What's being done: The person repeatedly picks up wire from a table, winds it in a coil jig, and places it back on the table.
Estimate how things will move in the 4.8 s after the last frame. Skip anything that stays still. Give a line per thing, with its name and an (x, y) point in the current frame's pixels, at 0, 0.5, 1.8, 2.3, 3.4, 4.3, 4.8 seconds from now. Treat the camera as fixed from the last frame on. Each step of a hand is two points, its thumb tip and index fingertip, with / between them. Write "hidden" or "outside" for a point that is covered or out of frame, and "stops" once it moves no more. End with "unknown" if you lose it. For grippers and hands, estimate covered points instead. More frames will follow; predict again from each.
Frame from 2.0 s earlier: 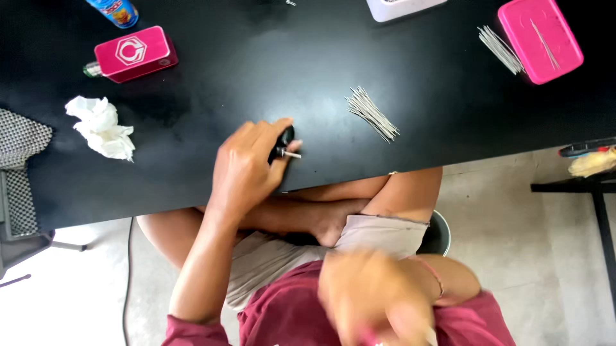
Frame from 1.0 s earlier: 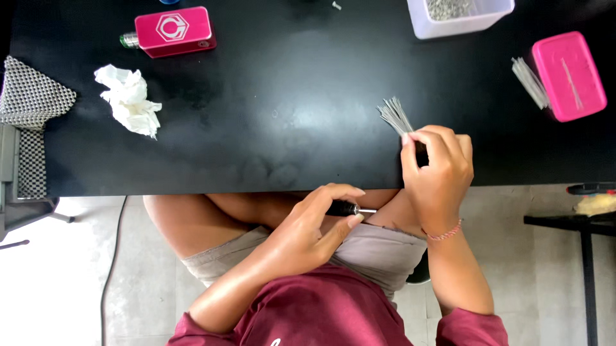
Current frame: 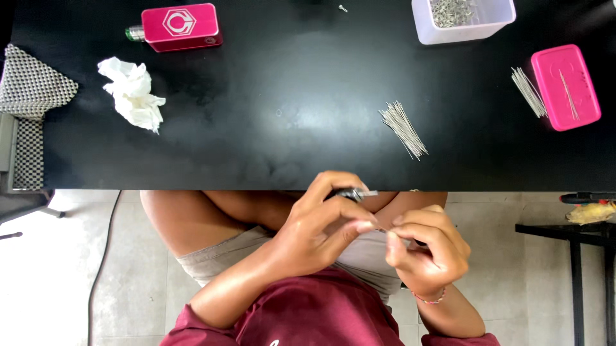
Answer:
black coil jig base with metal rod: (346, 195) (363, 254) (359, 241) (362, 241) (368, 240) (360, 235) (356, 232)
black coil jig winding cap: (416, 245) (405, 267) (417, 238) (408, 244) (398, 245) (398, 244) (403, 252)
thin silver wire piece: (381, 230) (390, 236) (374, 221) (387, 214) hidden hidden hidden
left hand: (365, 224)/(371, 215) (355, 256)/(350, 246) (355, 253)/(382, 243) (368, 249)/(379, 234) (371, 237)/(382, 228) (365, 221)/(372, 227) (360, 225)/(372, 234)
right hand: (389, 227)/(394, 231) (424, 255)/(420, 252) (422, 228)/(414, 230) (425, 245)/(410, 240) (399, 217)/(412, 252) (393, 250)/(408, 237) (398, 254)/(388, 223)

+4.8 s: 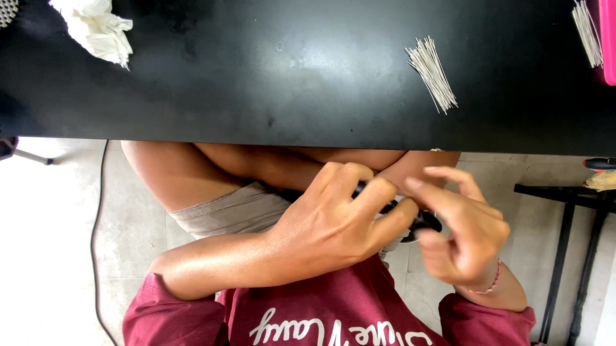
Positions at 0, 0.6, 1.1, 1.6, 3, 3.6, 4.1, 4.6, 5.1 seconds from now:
black coil jig base with metal rod: (375, 200) (373, 198) (371, 196) (369, 195) (362, 192) (385, 209) (369, 191) (341, 79) (340, 87)
black coil jig winding cap: (426, 223) (400, 203) (421, 220) (414, 213) (414, 212) (423, 223) (458, 195) (451, 115) hidden
thin silver wire piece: hidden hidden hidden hidden hidden hidden (388, 195) (359, 71) (375, 77)
left hand: (381, 192)/(394, 203) (362, 178)/(387, 182) (372, 187)/(386, 199) (370, 181)/(390, 188) (377, 193)/(367, 212) (402, 206)/(413, 201) (381, 208)/(383, 164) (370, 100)/(331, 70) (356, 95)/(331, 87)
right hand: (422, 226)/(409, 187) (403, 213)/(411, 214) (422, 222)/(411, 187) (405, 224)/(414, 198) (409, 221)/(427, 197) (437, 214)/(408, 168) (458, 208)/(481, 171) (439, 91)/(442, 97) (455, 81)/(452, 85)

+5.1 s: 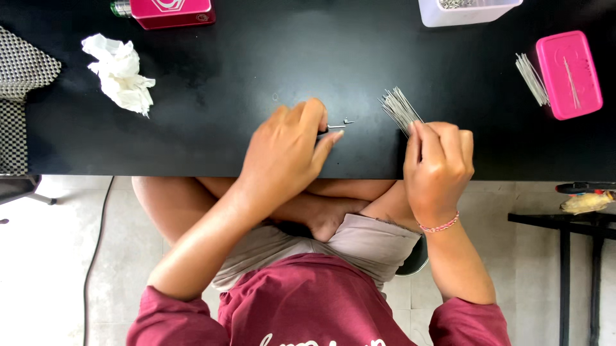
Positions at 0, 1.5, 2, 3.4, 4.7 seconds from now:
black coil jig base with metal rod: (324, 129) (371, 253) (372, 255) (372, 245) (372, 262)
thin silver wire piece: hidden (399, 264) (400, 270) (402, 241) (393, 278)
left hand: (338, 135)/(317, 129) (364, 243)/(365, 238) (370, 241)/(370, 239) (362, 248)/(363, 234) (367, 257)/(370, 253)
right hand: (419, 122)/(417, 125) (423, 267)/(418, 263) (424, 282)/(413, 278) (435, 244)/(436, 244) (420, 286)/(418, 282)

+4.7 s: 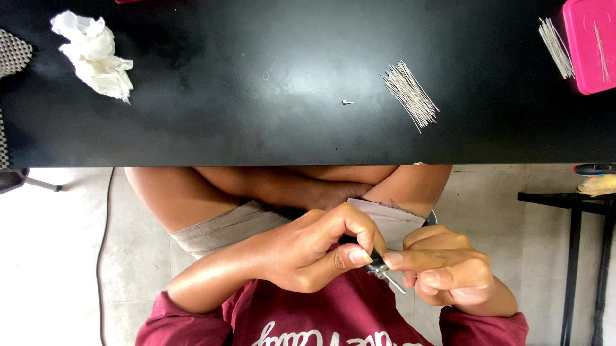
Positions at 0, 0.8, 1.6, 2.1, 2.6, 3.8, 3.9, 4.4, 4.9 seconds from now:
black coil jig base with metal rod: (371, 259) (365, 217) (373, 224) (375, 221) (362, 208) (359, 210) (363, 212) (366, 210) (357, 211)
black coil jig winding cap: (412, 274) (421, 187) (427, 229) (408, 224) (404, 218) (411, 229) (406, 230) (402, 221) (405, 235)
thin silver wire piece: (395, 272) (400, 190) (401, 191) (383, 225) (369, 254) (395, 231) (397, 229) (375, 209) hidden
left hand: (365, 254)/(368, 249) (368, 227)/(390, 208) (383, 230)/(391, 218) (383, 220)/(393, 208) (361, 198)/(378, 203) (365, 204)/(382, 209) (375, 212)/(382, 213) (358, 205)/(361, 219) (360, 205)/(365, 222)
right hand: (424, 280)/(422, 278) (433, 196)/(433, 190) (420, 240)/(432, 228) (414, 195)/(425, 231) (410, 240)/(393, 208) (398, 232)/(396, 197) (407, 232)/(393, 189) (404, 228)/(420, 207) (389, 242)/(395, 202)

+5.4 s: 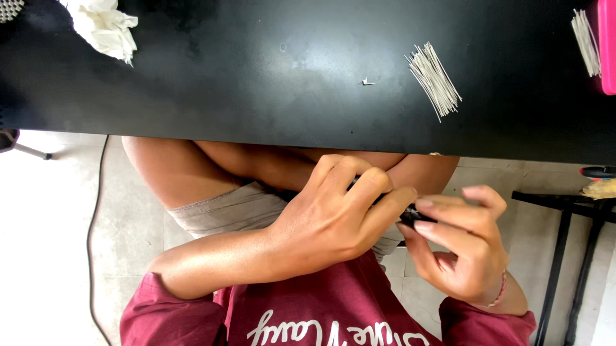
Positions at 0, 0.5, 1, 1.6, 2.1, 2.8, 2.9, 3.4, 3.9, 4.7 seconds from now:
black coil jig base with metal rod: (366, 185) (374, 199) (371, 192) (374, 198) (359, 202) (353, 88) (352, 76) (368, 75) (391, 203) (391, 232)
black coil jig winding cap: (414, 216) (424, 228) (421, 220) (421, 226) (428, 225) (454, 127) (454, 119) (438, 173) (433, 224) (440, 246)
thin silver wire piece: hidden hidden hidden hidden (413, 222) (379, 89) (375, 74) (394, 20) stops
thin silver wire piece: hidden hidden hidden hidden hidden hidden hidden (394, 140) (416, 220) (420, 249)
left hand: (381, 186)/(401, 193) (385, 193)/(389, 208) (380, 187)/(393, 198) (398, 203)/(395, 205) (424, 257)/(415, 232) (372, 135)/(355, 102) (372, 113)/(343, 72) (392, 119)/(390, 96) (384, 204)/(385, 194) (401, 250)/(418, 238)
right hand: (403, 226)/(424, 223) (420, 235)/(414, 191) (412, 233)/(420, 194) (426, 230)/(414, 193) (456, 207)/(403, 174) (432, 104)/(444, 94) (435, 95)/(444, 95) (421, 138)/(422, 149) (460, 211)/(459, 208) (443, 257)/(440, 252)

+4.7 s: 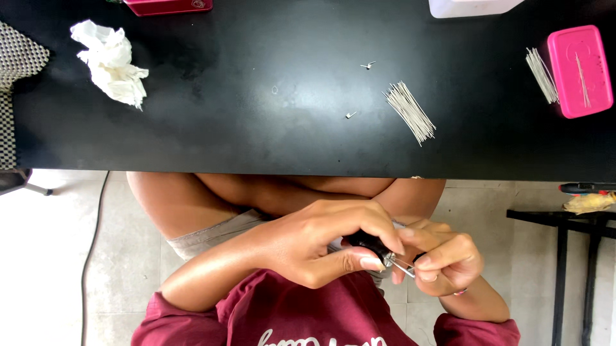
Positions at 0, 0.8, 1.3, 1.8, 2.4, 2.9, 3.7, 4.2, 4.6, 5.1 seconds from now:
black coil jig base with metal rod: (371, 246) (375, 225) (382, 227) (365, 211) (363, 207) (363, 213) (361, 213) (360, 213) stops
black coil jig winding cap: (421, 259) (431, 230) (412, 231) (407, 226) (406, 230) (410, 240) (403, 228) (410, 238) (411, 235) (404, 241)
thin silver wire piece: (403, 263) (402, 191) (395, 186) (401, 203) (409, 222) hidden hidden hidden hidden hidden
left hand: (379, 261)/(395, 250) (387, 233)/(395, 219) (386, 233)/(398, 221) (391, 217)/(376, 218) (367, 201)/(382, 211) (384, 214)/(385, 223) (366, 206)/(375, 217) (365, 209)/(371, 224) (368, 207)/(378, 215) (370, 214)/(365, 235)
right hand: (425, 270)/(420, 265) (423, 241)/(441, 221) (400, 238)/(427, 222) (399, 192)/(398, 233) (401, 240)/(413, 236) (428, 226)/(403, 209) (399, 240)/(406, 237) (404, 239)/(402, 207) (407, 253)/(400, 200) (422, 232)/(407, 192)

